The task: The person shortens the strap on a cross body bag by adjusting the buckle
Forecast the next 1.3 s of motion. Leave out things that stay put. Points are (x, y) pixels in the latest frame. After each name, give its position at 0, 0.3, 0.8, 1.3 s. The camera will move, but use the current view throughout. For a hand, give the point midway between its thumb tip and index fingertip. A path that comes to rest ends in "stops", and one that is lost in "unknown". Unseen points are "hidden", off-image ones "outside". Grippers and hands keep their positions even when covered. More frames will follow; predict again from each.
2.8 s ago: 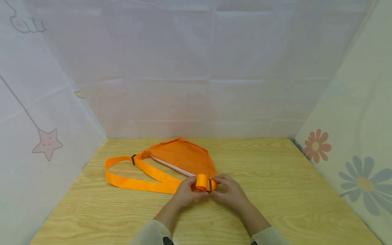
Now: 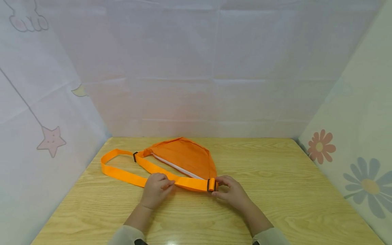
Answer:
left hand: (179, 186) (176, 185) (170, 186) (172, 183)

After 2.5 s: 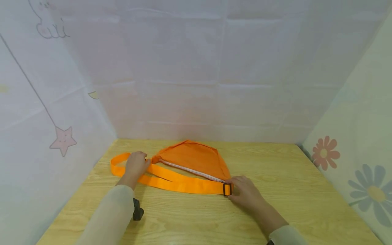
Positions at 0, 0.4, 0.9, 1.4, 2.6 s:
orange cross body bag: (192, 160) (194, 160) (196, 160) (197, 160) (202, 160)
left hand: (150, 159) (150, 166) (150, 168) (150, 168) (157, 176)
right hand: (231, 191) (234, 192) (237, 189) (242, 189) (252, 186)

